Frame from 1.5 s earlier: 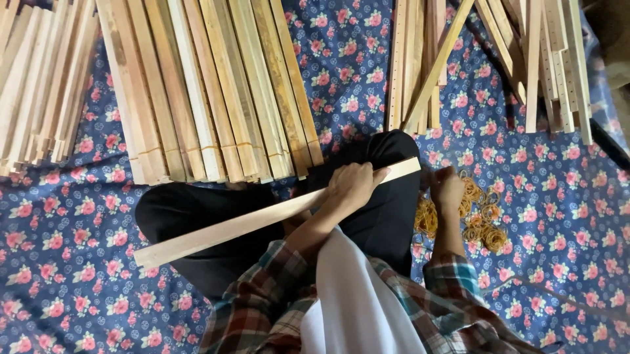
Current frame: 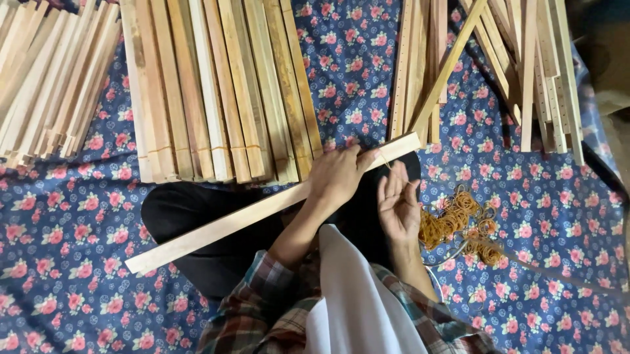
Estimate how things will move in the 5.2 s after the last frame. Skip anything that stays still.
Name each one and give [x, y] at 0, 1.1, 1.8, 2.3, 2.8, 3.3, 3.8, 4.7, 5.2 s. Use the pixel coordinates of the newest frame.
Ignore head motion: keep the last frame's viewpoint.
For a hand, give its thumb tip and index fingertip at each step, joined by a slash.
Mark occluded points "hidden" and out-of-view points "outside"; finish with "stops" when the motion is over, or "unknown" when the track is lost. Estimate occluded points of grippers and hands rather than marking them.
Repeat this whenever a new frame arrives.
pale wooden slat bundle: [276, 204] [280, 84] [327, 87] [376, 121] [320, 174] [313, 196] [296, 208] stops
orange rubber band: [383, 159] hidden hidden hidden [211, 222] [203, 235] [184, 243] stops
orange rubber band: hidden hidden hidden hidden hidden hidden hidden [429, 186] [423, 160]
left hand: [376, 153]/[358, 161] [347, 92]/[337, 64] [348, 94]/[338, 106] [337, 138]/[341, 122] [306, 172]/[312, 166] [373, 188]/[352, 169] [394, 174]/[376, 180] [389, 182]/[375, 184] [391, 175]/[375, 179]
right hand: [420, 182]/[407, 167] [348, 194]/[340, 200] [327, 197]/[324, 206] [495, 78]/[492, 65] [457, 116]/[454, 109] [447, 143]/[447, 134] [417, 191]/[424, 199] [425, 181]/[424, 181] [428, 156]/[436, 147]

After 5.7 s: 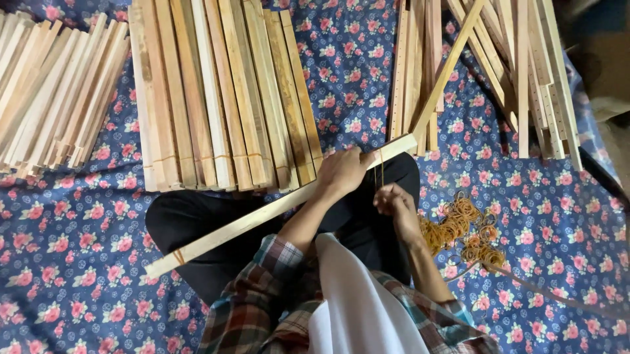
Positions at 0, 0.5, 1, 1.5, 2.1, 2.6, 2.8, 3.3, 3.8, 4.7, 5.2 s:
pale wooden slat bundle: [283, 205] [288, 222] [243, 217] [315, 99] [347, 104] [350, 109] [353, 110] [401, 116] [404, 110] [294, 99] [295, 99]
orange rubber band: [179, 258] [171, 273] [104, 246] hidden hidden hidden hidden hidden hidden hidden hidden
orange rubber band: [379, 171] [401, 179] [381, 192] [366, 210] [349, 213] hidden hidden hidden hidden hidden hidden
left hand: [378, 153]/[359, 165] [378, 183]/[362, 188] [358, 198]/[341, 201] [374, 176]/[383, 132] [366, 122]/[356, 127] [368, 126]/[358, 130] [372, 134]/[361, 137] [389, 185]/[371, 171] [389, 187]/[374, 177] [334, 138]/[317, 127] [319, 147]/[307, 139]
right hand: [385, 193]/[379, 198] [416, 177]/[423, 169] [398, 185]/[401, 176] [351, 215]/[354, 216] [356, 172]/[343, 194] [339, 200]/[328, 208] [329, 211]/[320, 223] outside outside [314, 152]/[314, 158] [308, 172]/[310, 173]

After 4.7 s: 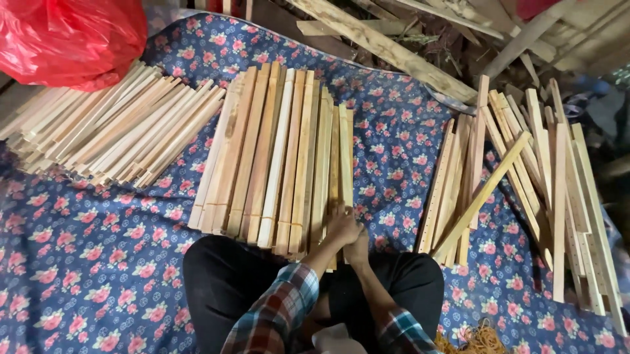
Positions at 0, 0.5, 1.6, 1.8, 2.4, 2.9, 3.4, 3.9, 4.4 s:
yellowish wooden slat: [481, 197] [481, 197] [490, 175] [440, 183] [400, 209] [396, 222] [400, 225] [395, 232] [412, 221]
pinkish wooden slat with holes: [437, 192] [437, 192] [437, 192] [437, 192] [434, 180] [447, 186] [389, 225] [390, 228] [410, 217]
left hand: [364, 225]/[349, 211] [348, 230]/[338, 219] [439, 229]/[434, 226] [418, 221]/[404, 212] [396, 232]/[388, 224] [390, 232]/[388, 229] [401, 229]/[379, 232] [401, 244]/[391, 237] [378, 244]/[384, 232]
right hand: [342, 233]/[342, 239] [334, 251]/[336, 253] [443, 252]/[453, 252] [413, 256]/[414, 250] [405, 214]/[429, 212] [445, 212]/[439, 216] [393, 266]/[400, 264] [387, 283]/[397, 276] [439, 240]/[446, 235]

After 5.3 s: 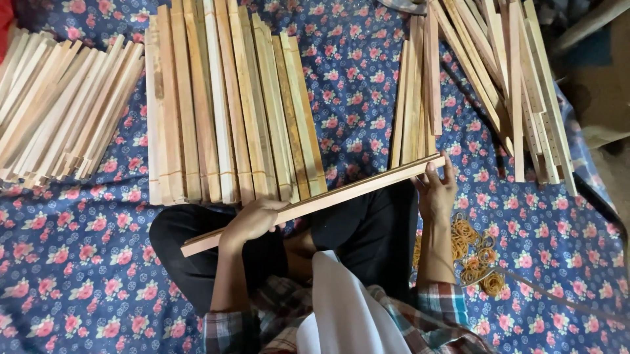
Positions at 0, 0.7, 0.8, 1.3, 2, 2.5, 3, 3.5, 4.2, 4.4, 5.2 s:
yellowish wooden slat: [315, 201] [294, 217] [286, 223] [269, 238] [261, 243] [262, 239] [265, 239] [261, 237] [218, 192] [236, 138] [336, 127]
pinkish wooden slat with holes: [315, 206] [294, 218] [286, 225] [267, 235] [258, 241] [261, 241] [264, 241] [260, 240] [216, 191] [233, 138] [335, 127]
orange rubber band: hidden hidden hidden hidden hidden hidden [391, 189] [375, 192] [362, 219] [352, 225] [324, 241]
left hand: [272, 217]/[291, 204] [399, 184]/[379, 194] [396, 185]/[378, 200] [371, 195]/[363, 211] [368, 195]/[357, 206] [365, 196]/[355, 202] [361, 197]/[355, 206] [345, 177]/[340, 183] [343, 210]/[337, 216] [344, 207]/[336, 197] [352, 144]/[341, 149]
right hand: [434, 162]/[447, 152] [413, 181]/[423, 176] [418, 185]/[421, 182] [461, 234]/[460, 238] [439, 207]/[439, 208] [407, 193]/[403, 177] [387, 194]/[388, 171] [410, 201]/[400, 213] [360, 205]/[355, 205] [349, 225]/[348, 232] [334, 223]/[325, 210]

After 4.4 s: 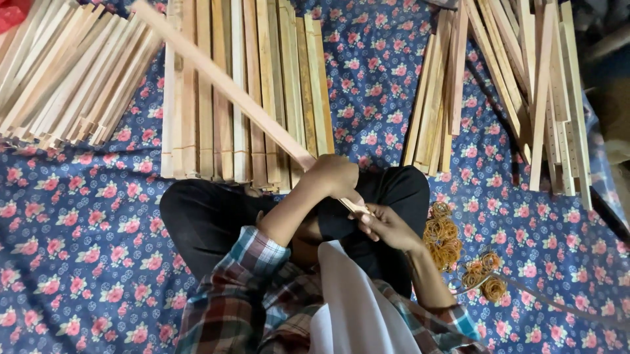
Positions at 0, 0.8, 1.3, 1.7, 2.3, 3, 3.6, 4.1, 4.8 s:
yellowish wooden slat: [258, 118] [360, 117] [349, 187] [299, 206] [293, 225] [295, 229] [300, 225] [288, 214] [256, 199]
pinkish wooden slat with holes: [258, 116] [360, 117] [349, 194] [299, 211] [293, 228] [295, 232] [300, 228] [288, 217] [256, 205]
orange rubber band: [365, 218] [334, 231] [229, 226] [189, 239] [185, 255] [186, 264] [188, 263] [179, 277] [128, 203]
orange rubber band: hidden hidden hidden hidden hidden hidden [431, 178] [395, 184] [399, 206]
left hand: [359, 198]/[351, 188] [374, 136]/[362, 141] [327, 209]/[323, 195] [357, 197]/[331, 203] [374, 200]/[358, 205] [380, 200]/[361, 203] [387, 198]/[367, 196] [371, 173]/[350, 174] [363, 209]/[350, 199]
right hand: [361, 217]/[359, 225] [346, 213]/[337, 200] [501, 147]/[500, 131] [441, 169]/[439, 162] [437, 216]/[441, 220] [439, 201]/[438, 198] [440, 184]/[434, 170] [427, 203]/[408, 237] [394, 187]/[386, 184]

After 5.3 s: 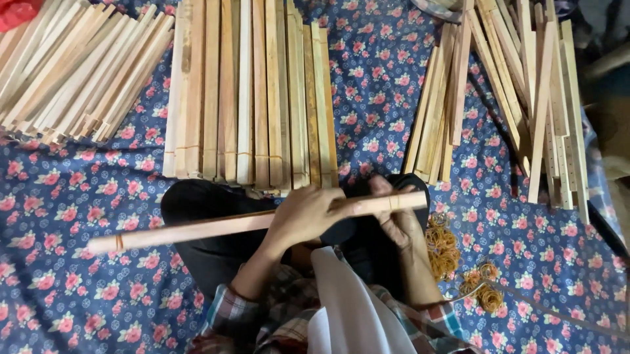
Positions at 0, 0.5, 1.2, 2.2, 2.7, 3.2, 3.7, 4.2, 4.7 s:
yellowish wooden slat: [260, 218] [223, 203] [275, 111] [366, 125] [439, 141] [423, 153] [352, 118] [312, 116] [307, 104]
pinkish wooden slat with holes: [260, 222] [223, 207] [275, 111] [369, 125] [442, 146] [427, 158] [353, 118] [313, 116] [307, 104]
orange rubber band: [119, 242] [72, 206] [205, 11] hidden hidden hidden hidden hidden hidden
orange rubber band: [394, 203] [382, 209] hidden hidden hidden hidden [351, 209] hidden hidden
left hand: [356, 211]/[341, 210] [348, 209]/[323, 214] [363, 207]/[357, 180] [380, 156]/[370, 152] [386, 222]/[382, 201] [381, 227]/[375, 210] [367, 152]/[356, 152] [331, 152]/[317, 132] [340, 158]/[326, 149]
right hand: [410, 189]/[383, 182] [383, 218]/[385, 196] [346, 230]/[348, 235] [354, 217]/[344, 229] [570, 68]/[531, 42] [512, 48]/[501, 43] [355, 190]/[354, 182] [314, 174]/[319, 160] [346, 159]/[346, 153]

